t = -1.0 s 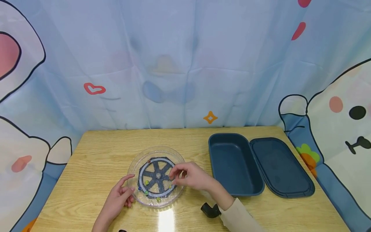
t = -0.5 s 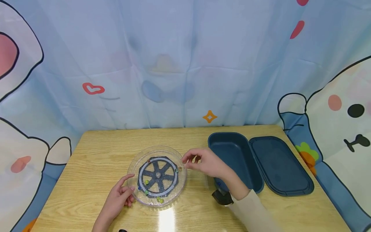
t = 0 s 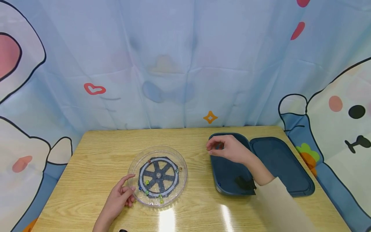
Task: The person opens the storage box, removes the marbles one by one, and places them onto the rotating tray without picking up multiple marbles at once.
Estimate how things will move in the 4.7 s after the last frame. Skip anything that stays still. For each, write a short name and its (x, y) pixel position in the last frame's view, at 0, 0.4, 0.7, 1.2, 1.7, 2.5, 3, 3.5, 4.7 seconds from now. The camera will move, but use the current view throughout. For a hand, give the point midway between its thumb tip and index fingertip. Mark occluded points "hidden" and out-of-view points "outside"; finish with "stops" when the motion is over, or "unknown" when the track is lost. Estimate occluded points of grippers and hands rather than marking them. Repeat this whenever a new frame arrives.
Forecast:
blue glass marble: (219, 184) (219, 184) (219, 184) (219, 184) (218, 174) (220, 168) (222, 162) (218, 156) (172, 177)
right hand: (217, 150) (226, 160) (229, 172) (227, 178) (226, 174) (229, 167) (231, 161) (226, 156) (182, 176)

